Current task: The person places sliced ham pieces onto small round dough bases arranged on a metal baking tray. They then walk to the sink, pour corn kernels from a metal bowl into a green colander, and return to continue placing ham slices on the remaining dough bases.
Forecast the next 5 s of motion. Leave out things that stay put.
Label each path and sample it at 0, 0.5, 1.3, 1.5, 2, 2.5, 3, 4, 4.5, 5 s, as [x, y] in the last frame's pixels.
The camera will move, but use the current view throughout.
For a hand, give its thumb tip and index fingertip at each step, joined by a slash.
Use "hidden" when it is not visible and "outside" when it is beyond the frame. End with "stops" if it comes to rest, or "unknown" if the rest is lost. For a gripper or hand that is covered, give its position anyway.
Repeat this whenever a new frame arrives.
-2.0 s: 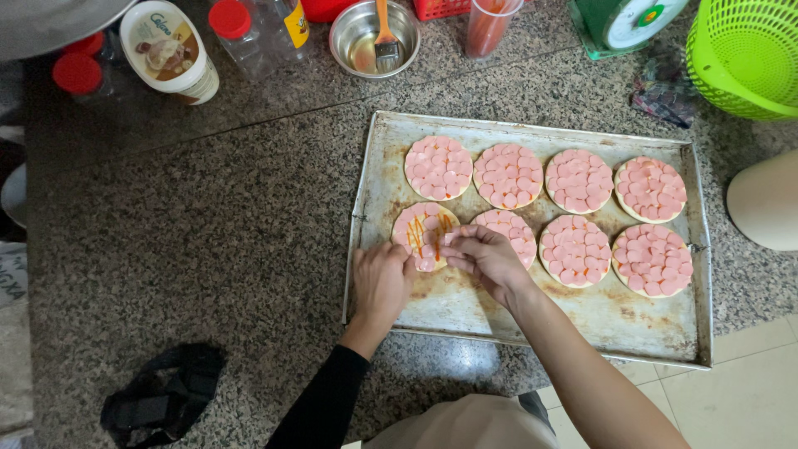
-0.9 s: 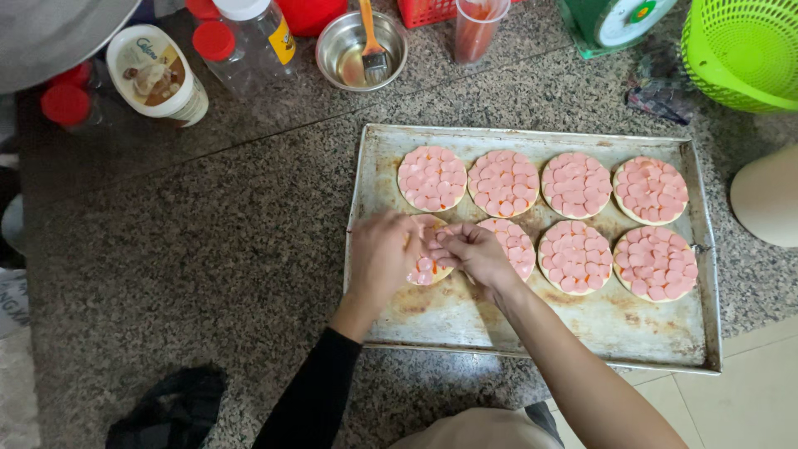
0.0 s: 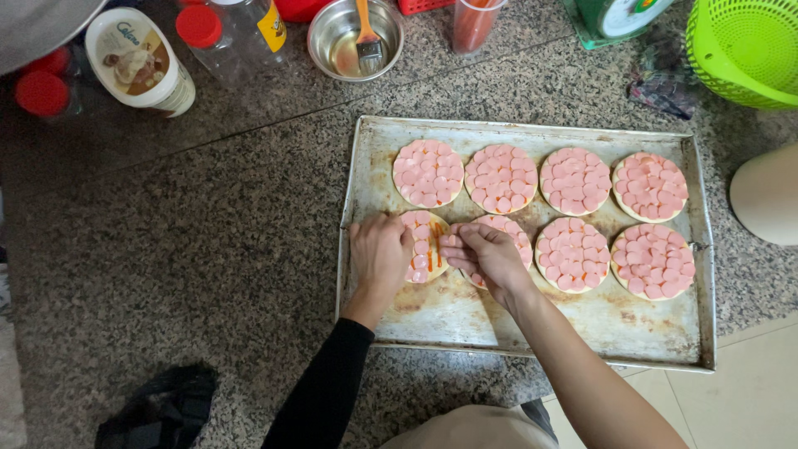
few pink ham slices: [450, 239] [473, 241] hidden hidden hidden hidden hidden hidden hidden hidden
left hand: [406, 228]/[398, 235] [470, 249]/[467, 242] [502, 173]/[497, 174] [505, 181]/[502, 179] [547, 189]/[546, 182] [505, 254]/[499, 255] [506, 275]/[497, 275] outside outside outside
right hand: [466, 228]/[454, 231] [486, 226]/[473, 230] [590, 215]/[579, 223] [586, 211]/[573, 215] [580, 216]/[570, 219] [553, 245]/[543, 250] [569, 266]/[557, 271] outside outside outside

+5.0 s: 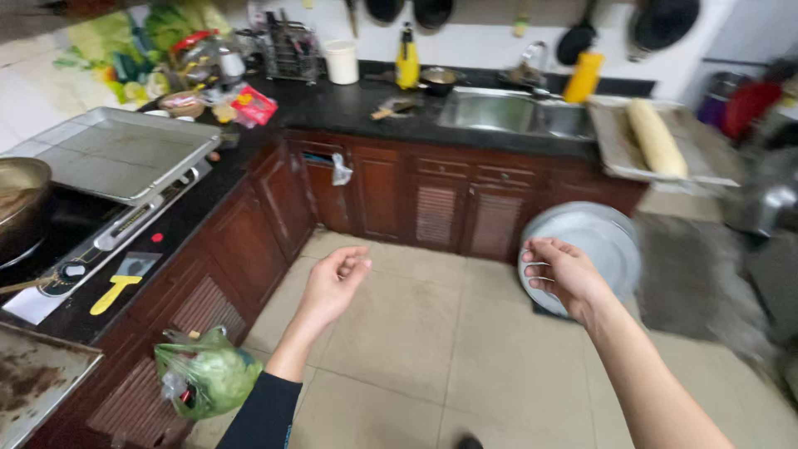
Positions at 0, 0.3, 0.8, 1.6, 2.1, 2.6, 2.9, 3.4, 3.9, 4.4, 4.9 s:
small green colander: hidden hidden [481, 124] [481, 124] [465, 145] [466, 118] [452, 90] [451, 103] [453, 107] [432, 86] [441, 87]
small metal pot with handles: [439, 80] [439, 80] [439, 80] [439, 80] [439, 80] [439, 80] [439, 80] [409, 104] [411, 104] [435, 69] [444, 59]
yellow corn kernels: hidden hidden [416, 50] [416, 50] [416, 50] [416, 50] [416, 50] [408, 84] [405, 77] [423, 31] [439, 70]
left hand: [365, 266]/[363, 254] [325, 186]/[321, 182] [304, 120]/[302, 122] [426, 88]/[426, 88] [449, 147]/[446, 151] [449, 119]/[447, 124] [432, 86]/[433, 88] [394, 92]/[385, 91] [394, 88]/[393, 95] [412, 51]/[422, 29] [424, 35]/[438, 20]
right hand: [535, 241]/[527, 247] [449, 145]/[444, 154] [392, 92]/[388, 98] [483, 82]/[480, 85] [494, 98]/[490, 100] [483, 99]/[482, 107] [452, 97]/[458, 103] [453, 99]/[450, 109] [452, 99]/[451, 106] [440, 82]/[443, 91] [451, 90]/[446, 95]

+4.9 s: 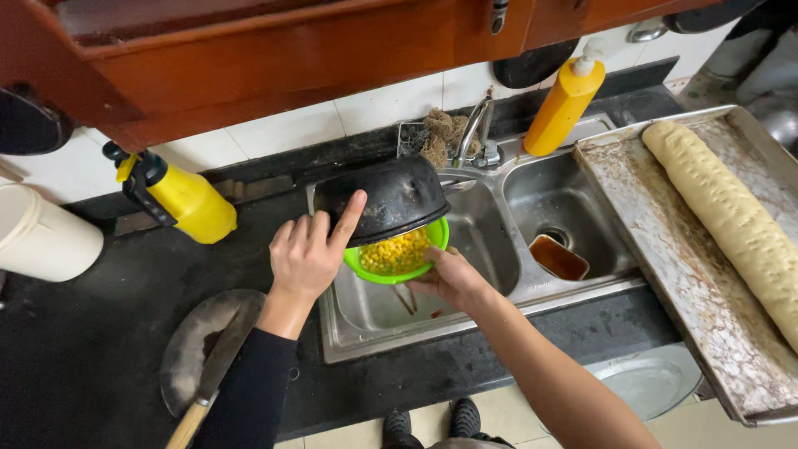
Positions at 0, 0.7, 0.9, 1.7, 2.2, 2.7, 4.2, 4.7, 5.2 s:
small green colander: [397, 243] [411, 234] [423, 231] [398, 228] [395, 225] [416, 227] [404, 219] [410, 218] [329, 227]
small metal pot with handles: [383, 200] [373, 184] [378, 183] [393, 178] [379, 169] [300, 192] [212, 225] stops
yellow corn kernels: [395, 252] [413, 239] [424, 238] [398, 235] [396, 229] [412, 234] [394, 218] [397, 224] [328, 234]
left hand: [328, 223]/[359, 191] [323, 209]/[300, 164] [328, 207]/[305, 161] [327, 205]/[365, 174] [322, 212]/[325, 161] [279, 226]/[275, 220] [272, 231]/[256, 216] [327, 233]/[316, 209] [319, 241]/[300, 219]
right hand: [425, 252]/[414, 253] [445, 246]/[438, 241] [455, 243]/[449, 238] [433, 227]/[420, 224] [436, 230]/[431, 223] [456, 239]/[447, 236] [442, 248]/[436, 238] [447, 246]/[445, 236] [385, 247]/[388, 240]

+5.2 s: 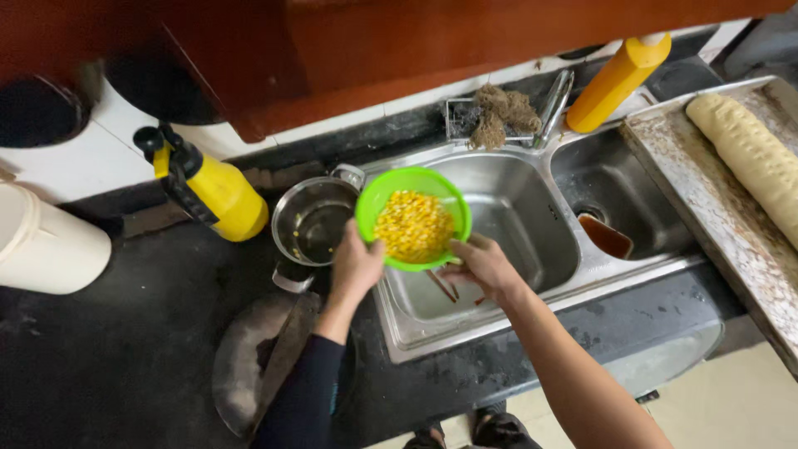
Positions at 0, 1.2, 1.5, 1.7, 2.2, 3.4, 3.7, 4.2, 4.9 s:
small green colander: [413, 218] [323, 249] hidden hidden hidden hidden hidden hidden hidden
yellow corn kernels: [413, 226] [331, 252] hidden hidden hidden hidden hidden hidden hidden
left hand: [381, 233]/[357, 209] [453, 218]/[436, 177] outside outside outside outside outside outside outside
right hand: [454, 238]/[450, 231] [588, 259]/[563, 252] outside outside unknown

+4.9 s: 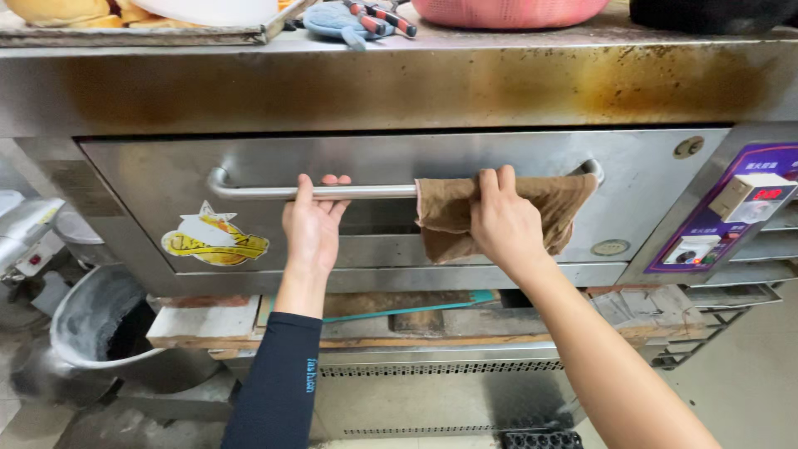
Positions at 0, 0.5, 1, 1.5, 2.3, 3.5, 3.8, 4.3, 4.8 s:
steel oven door with bar handle: [387, 200] [431, 230] [431, 230] hidden hidden hidden hidden hidden hidden
brown towel: [503, 216] [550, 238] [550, 238] hidden hidden hidden hidden hidden hidden
left hand: [302, 178]/[320, 180] [351, 201]/[372, 208] [604, 348]/[615, 351] outside unknown
right hand: [478, 199]/[486, 182] [527, 235]/[532, 198] outside unknown

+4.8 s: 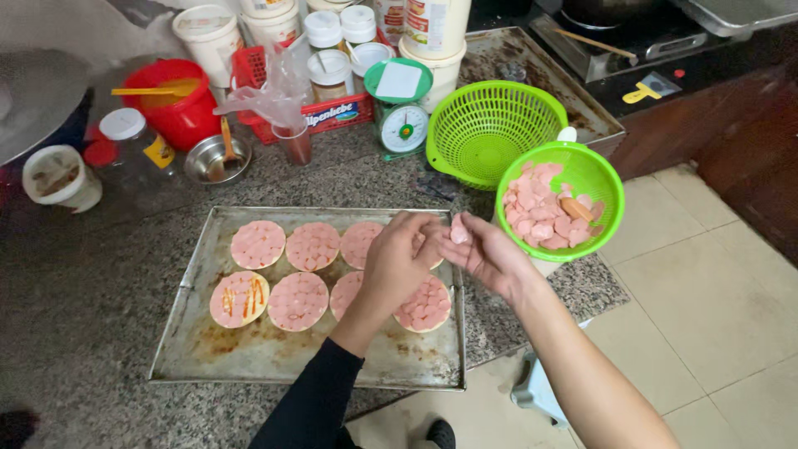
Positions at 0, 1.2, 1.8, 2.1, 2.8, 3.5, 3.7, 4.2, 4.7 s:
handful of pink ham slices: [459, 232] [263, 289] [257, 297] [247, 293] [250, 301] [233, 304] [214, 304] [248, 303] [230, 307]
left hand: [436, 242]/[432, 222] [200, 287]/[199, 291] [215, 297]/[208, 300] [204, 289]/[199, 294] [187, 295]/[190, 294] [203, 297]/[199, 301] [204, 297]/[207, 295] [206, 294]/[210, 292] [198, 289]/[194, 293]
right hand: [465, 213]/[452, 219] [262, 278]/[257, 280] [256, 292]/[256, 292] [251, 287]/[249, 290] [256, 289]/[253, 293] [241, 291]/[235, 298] [225, 293]/[217, 297] [246, 299]/[244, 302] [234, 297]/[232, 299]

